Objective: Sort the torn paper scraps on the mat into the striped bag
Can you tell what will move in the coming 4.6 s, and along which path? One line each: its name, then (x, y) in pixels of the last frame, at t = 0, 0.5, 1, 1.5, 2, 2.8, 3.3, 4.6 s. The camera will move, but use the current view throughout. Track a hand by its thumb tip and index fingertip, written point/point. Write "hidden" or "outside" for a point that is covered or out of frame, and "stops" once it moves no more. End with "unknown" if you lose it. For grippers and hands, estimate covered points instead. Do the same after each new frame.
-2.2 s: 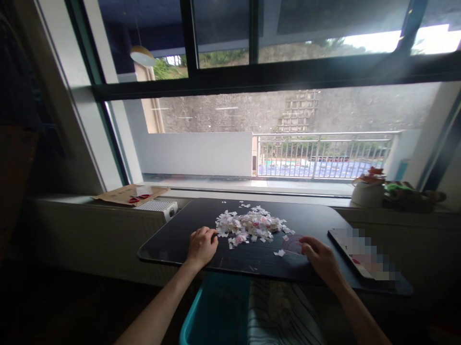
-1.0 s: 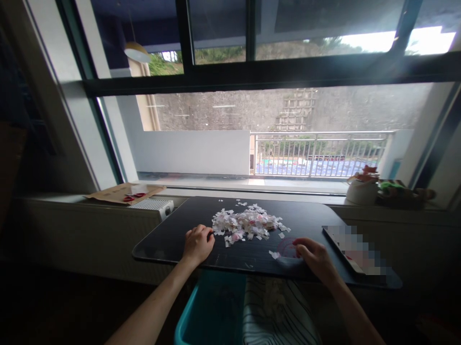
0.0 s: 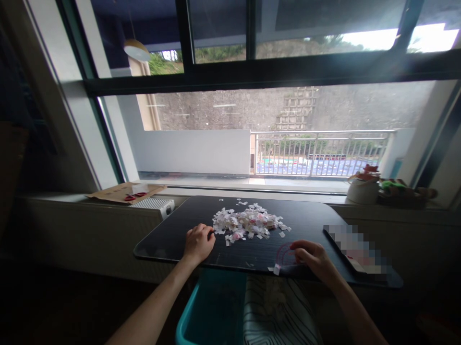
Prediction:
pink transparent protractor: (287, 257) (287, 258) (287, 259) (285, 254) (291, 236) (289, 248) (286, 255) (278, 232)
square white paper scrap: (282, 234) (282, 234) (282, 234) (282, 234) (279, 237) (279, 259) (276, 268) hidden
right hand: (296, 250)/(290, 251) (296, 251)/(290, 253) (296, 251)/(290, 253) (296, 249)/(290, 250) (300, 237)/(296, 232) (299, 244)/(293, 244) (296, 250)/(291, 250) (283, 237)/(280, 235)

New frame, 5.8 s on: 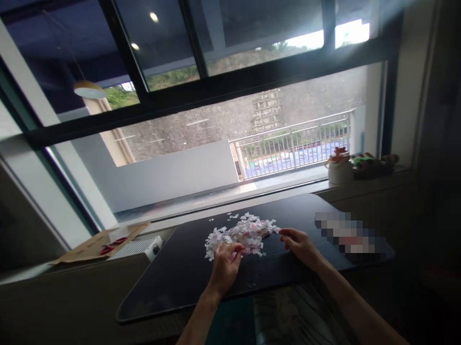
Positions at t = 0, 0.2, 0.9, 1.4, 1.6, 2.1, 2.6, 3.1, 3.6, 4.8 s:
pink transparent protractor: (243, 250) (238, 254) (231, 260) (243, 270) (242, 267) (248, 282) (244, 253) (239, 259) (233, 277) (226, 288)
white paper strip: hidden (253, 256) (250, 259) (256, 273) (255, 273) (261, 282) hidden hidden hidden hidden
left hand: (241, 252)/(244, 249) (236, 257)/(239, 255) (224, 265)/(227, 262) (234, 272)/(237, 270) (234, 270)/(237, 267) (237, 284)/(241, 281) (235, 258)/(240, 254) (231, 263)/(238, 258) (220, 281)/(228, 277) (214, 288)/(218, 288)

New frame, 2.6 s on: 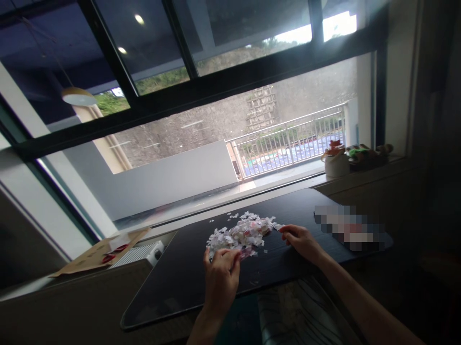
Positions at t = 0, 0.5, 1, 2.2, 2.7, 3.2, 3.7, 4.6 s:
pink transparent protractor: (245, 253) (241, 259) (235, 277) (229, 289) (244, 256) (253, 257) (267, 246) (269, 254)
left hand: (237, 258)/(241, 254) (233, 264)/(239, 258) (223, 282)/(230, 278) (217, 290)/(221, 290) (235, 260)/(240, 257) (243, 259)/(248, 260) (250, 248)/(255, 244) (207, 263)/(209, 254)
right hand: (284, 234)/(278, 233) (284, 234)/(278, 233) (284, 234)/(278, 234) (284, 235)/(280, 234) (284, 235)/(280, 234) (283, 236)/(279, 235) (274, 244)/(272, 247) (276, 250)/(274, 254)

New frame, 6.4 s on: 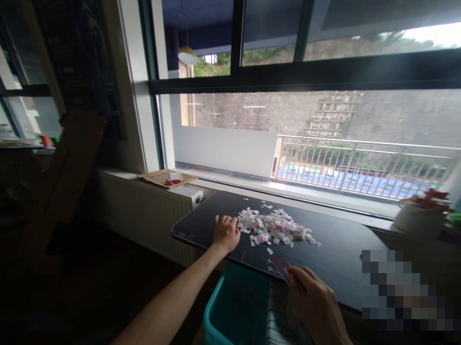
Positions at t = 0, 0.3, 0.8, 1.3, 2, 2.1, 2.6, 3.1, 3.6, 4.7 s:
pink transparent protractor: (282, 267) (278, 268) (279, 271) (284, 246) (307, 284) (306, 282) (312, 278) (307, 275) (307, 276) (298, 241)
white paper scrap: (270, 251) (270, 251) (270, 251) (270, 251) (295, 279) (295, 279) (295, 279) (294, 280) hidden hidden
right hand: (290, 274)/(285, 275) (286, 274)/(282, 277) (285, 277)/(281, 279) (291, 252)/(284, 249) (325, 293)/(314, 288) (322, 287)/(310, 283) (327, 286)/(319, 281) (320, 275)/(314, 271) (317, 276)/(312, 273) (307, 245)/(301, 240)

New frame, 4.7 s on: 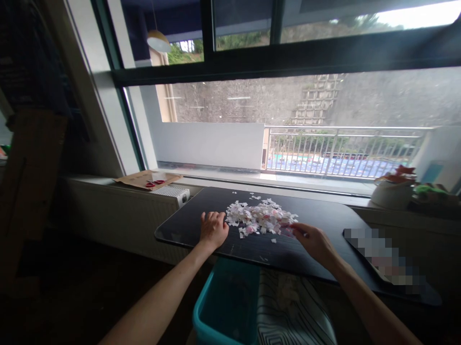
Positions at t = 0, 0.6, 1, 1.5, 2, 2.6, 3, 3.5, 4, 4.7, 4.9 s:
pink transparent protractor: (285, 229) (291, 244) (295, 248) (297, 249) (294, 254) (293, 252) (291, 244) (291, 246) (284, 240) (283, 250) (286, 249)
white paper strip: hidden (281, 252) (281, 252) (284, 253) (282, 264) hidden hidden hidden hidden hidden hidden
right hand: (293, 231)/(287, 228) (301, 242)/(295, 240) (306, 248)/(300, 244) (306, 248)/(301, 245) (305, 255)/(299, 252) (303, 252)/(298, 248) (300, 242)/(293, 239) (302, 243)/(296, 239) (291, 238)/(285, 234) (292, 251)/(288, 245) (296, 251)/(291, 245)

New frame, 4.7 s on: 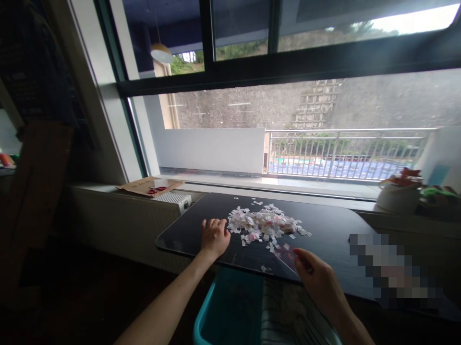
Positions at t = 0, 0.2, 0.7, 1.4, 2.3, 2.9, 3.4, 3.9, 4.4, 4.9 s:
pink transparent protractor: (287, 258) (290, 256) (272, 270) (282, 261) (271, 270) (262, 269) (288, 252) (286, 258) (276, 266) (261, 273)
white paper scrap: (277, 254) (275, 255) (259, 270) hidden hidden hidden hidden hidden hidden hidden
white paper scrap: hidden hidden hidden (269, 261) (255, 268) (247, 273) hidden hidden hidden hidden
white paper scrap: hidden hidden hidden hidden hidden hidden hidden (271, 259) (261, 264) hidden
right hand: (297, 259)/(293, 253) (301, 259)/(296, 252) (283, 272)/(276, 267) (290, 264)/(286, 258) (282, 272)/(276, 267) (273, 270)/(267, 265) (297, 254)/(293, 248) (293, 255)/(288, 249) (286, 263)/(281, 257) (273, 272)/(267, 267)

